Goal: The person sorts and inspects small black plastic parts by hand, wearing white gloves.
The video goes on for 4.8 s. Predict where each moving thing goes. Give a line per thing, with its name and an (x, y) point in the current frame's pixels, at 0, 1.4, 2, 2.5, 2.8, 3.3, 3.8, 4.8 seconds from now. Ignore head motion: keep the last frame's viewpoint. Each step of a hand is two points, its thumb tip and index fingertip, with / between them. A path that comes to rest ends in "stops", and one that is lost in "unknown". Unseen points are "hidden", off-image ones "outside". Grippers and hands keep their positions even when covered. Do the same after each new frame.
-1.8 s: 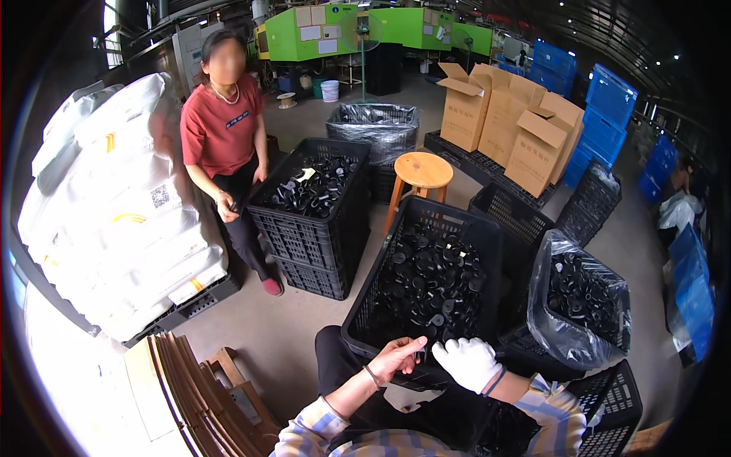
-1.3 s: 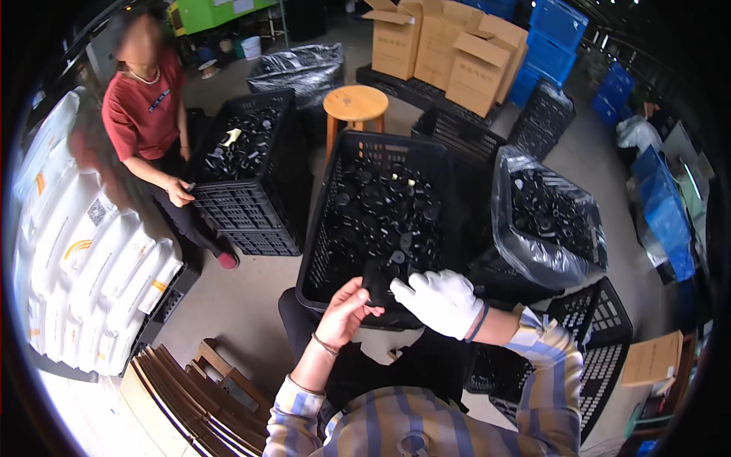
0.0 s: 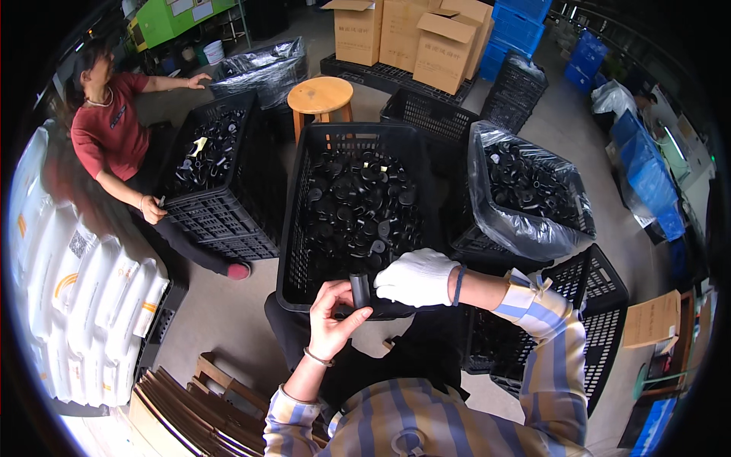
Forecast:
black plastic caster housing: (361, 290) (361, 289) (367, 278) (361, 275) (362, 276) (360, 276) (364, 291) hidden
small trimming knife: (378, 286) (398, 283) (412, 299) (407, 298) (406, 295) (396, 283) (393, 292) (444, 258)
left hand: (369, 312)/(355, 288) (358, 296)/(344, 279) (360, 299)/(347, 277) (354, 289)/(353, 278) (356, 290)/(357, 283) (362, 293)/(356, 300) (336, 286)/(346, 283) (347, 285)/(345, 292)
right hand: (388, 290)/(392, 289) (381, 302)/(374, 271) (392, 266)/(383, 279) (383, 260)/(380, 274) (381, 257)/(380, 271) (374, 261)/(375, 268) (392, 294)/(384, 283) (452, 258)/(447, 247)

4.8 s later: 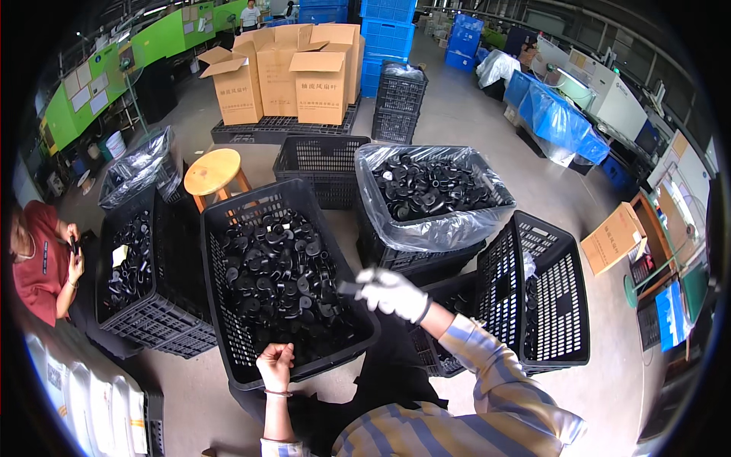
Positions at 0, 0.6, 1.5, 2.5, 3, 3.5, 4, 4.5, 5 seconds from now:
small trimming knife: (363, 290) (324, 327) hidden (319, 304) (321, 294) hidden hidden hidden hidden
black plastic caster housing: hidden hidden hidden (299, 318) (305, 314) (309, 303) (315, 300) (324, 289) (318, 298)
black plastic caster housing: hidden hidden hidden hidden (109, 346) (109, 346) (109, 346) (109, 346) (123, 310)
left hand: (289, 344)/(289, 351) (290, 342)/(273, 330) (286, 331)/(281, 328) (300, 332)/(294, 322) (303, 316)/(305, 314) (318, 314)/(314, 310) (342, 314)/(329, 306) (174, 329)/(150, 336) (145, 296)/(144, 294)
right hand: (371, 287)/(363, 278) (306, 299)/(295, 304) (310, 299)/(306, 300) (307, 318)/(307, 317) (311, 306)/(305, 304) (314, 290)/(314, 295) (326, 279)/(327, 291) (328, 295)/(337, 291) (321, 304)/(327, 303)

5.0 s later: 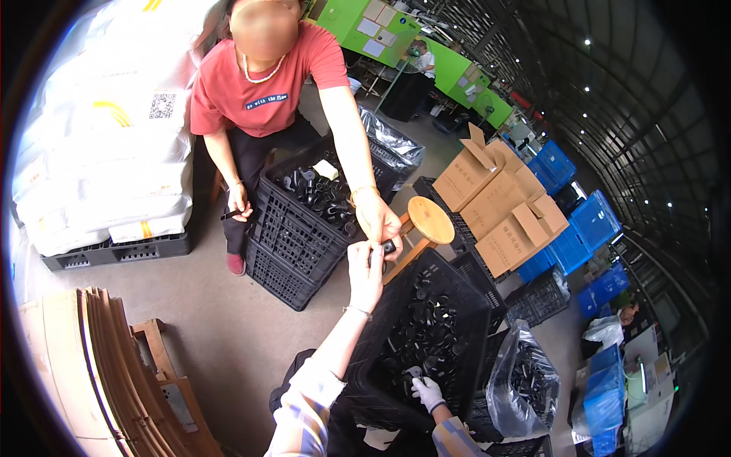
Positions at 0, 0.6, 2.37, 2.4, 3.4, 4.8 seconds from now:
small trimming knife: hidden hidden (428, 390) (430, 391) (455, 388) (467, 400)
black plastic caster housing: hidden hidden hidden hidden (435, 379) (448, 389)
black plastic caster housing: (386, 247) (371, 256) (397, 120) stops
left hand: (380, 252)/(375, 247) (360, 256)/(365, 246) (400, 393)/(404, 384) (392, 397)/(399, 388) (429, 386)/(430, 377) (436, 388)/(442, 383)
right hand: (414, 379)/(413, 382) (429, 360)/(425, 360) (444, 371)/(433, 370) (444, 372)/(433, 370) (444, 389)/(443, 379) (457, 398)/(460, 385)

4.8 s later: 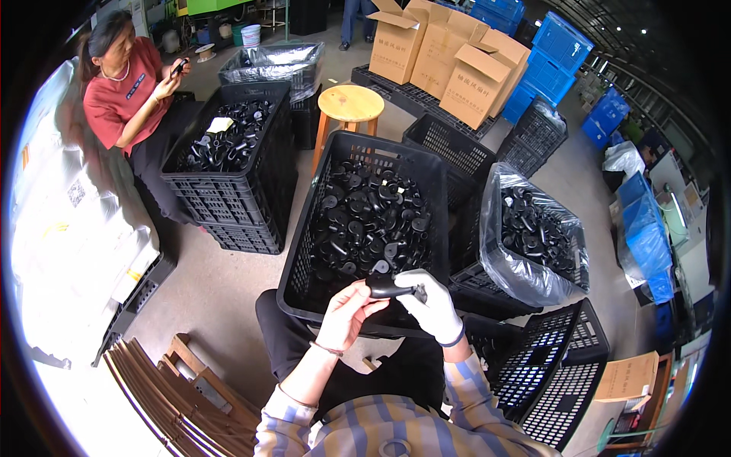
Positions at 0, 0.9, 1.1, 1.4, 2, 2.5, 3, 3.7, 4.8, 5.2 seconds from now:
small trimming knife: (419, 294) (425, 277) (426, 274) (427, 270) (449, 287) (411, 290) hidden hidden (420, 282) (408, 286)
black plastic caster housing: (386, 287) (351, 290) (365, 285) (400, 268) hidden hidden hidden hidden hidden hidden
black plastic caster housing: (179, 67) (179, 67) (179, 67) (179, 67) (179, 67) (179, 67) (179, 67) (213, 153) (382, 246) (387, 265)
left hand: (366, 291)/(376, 282) (339, 270)/(347, 290) (351, 264)/(359, 285) (387, 262)/(390, 260) (342, 308)/(342, 297) (376, 296)/(375, 288) (394, 256)/(390, 249) (224, 164)/(223, 161) (389, 247)/(390, 247) (387, 267)/(384, 266)
right hand: (404, 295)/(401, 277) (366, 297)/(368, 289) (387, 280)/(379, 282) (413, 269)/(409, 267) (470, 248)/(457, 251) (411, 262)/(401, 265) (414, 266)/(409, 273) (422, 269)/(417, 276) (419, 259)/(408, 267) (407, 259)/(396, 270)

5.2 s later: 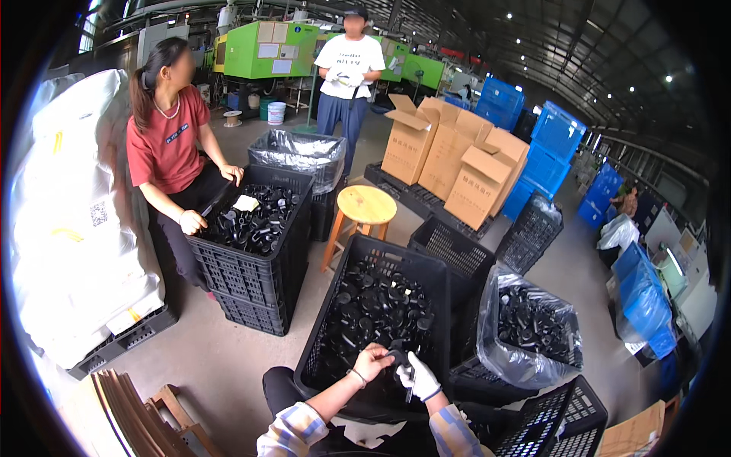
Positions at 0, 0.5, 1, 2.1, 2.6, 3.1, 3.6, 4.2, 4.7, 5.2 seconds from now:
small trimming knife: (411, 377) (417, 354) (419, 364) (418, 373) (417, 369) (411, 378) hidden hidden hidden hidden
black plastic caster housing: (397, 358) (403, 345) (407, 342) (403, 349) (403, 344) (365, 329) (272, 243) (273, 234) (268, 242) (245, 236)
left hand: (393, 360)/(391, 358) (381, 359)/(383, 353) (384, 363)/(387, 356) (386, 354)/(392, 354) (387, 358)/(391, 351) (350, 323)/(353, 326) (256, 240)/(262, 245) (265, 242)/(256, 225) (259, 243)/(253, 241) (246, 240)/(237, 238)
right hand: (412, 354)/(401, 363) (404, 359)/(404, 350) (408, 359)/(407, 349) (417, 352)/(409, 359) (415, 352)/(407, 354) (413, 352)/(404, 357) stops

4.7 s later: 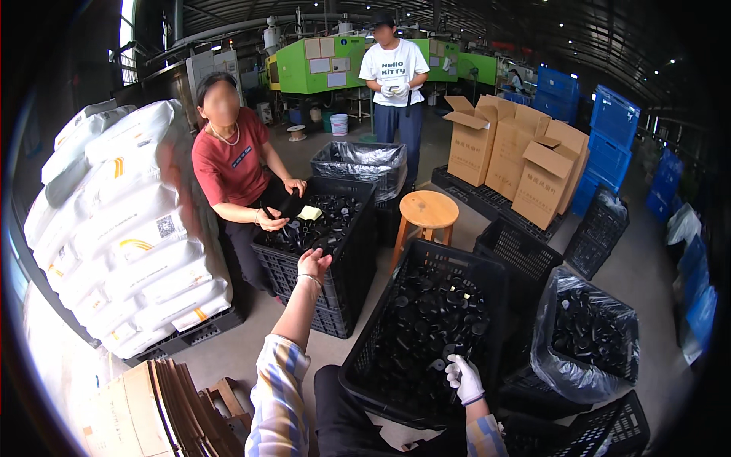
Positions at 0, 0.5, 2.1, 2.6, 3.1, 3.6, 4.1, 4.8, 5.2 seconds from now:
black plastic caster housing: (326, 247) (304, 241) (247, 178) stops
left hand: (319, 248)/(314, 246) (306, 245)/(298, 243) (393, 398)/(399, 379) (398, 393)/(400, 379) (400, 391)/(400, 383) (395, 392)/(392, 388) (393, 393)/(390, 389) (415, 382)/(411, 374) (421, 373)/(411, 367)

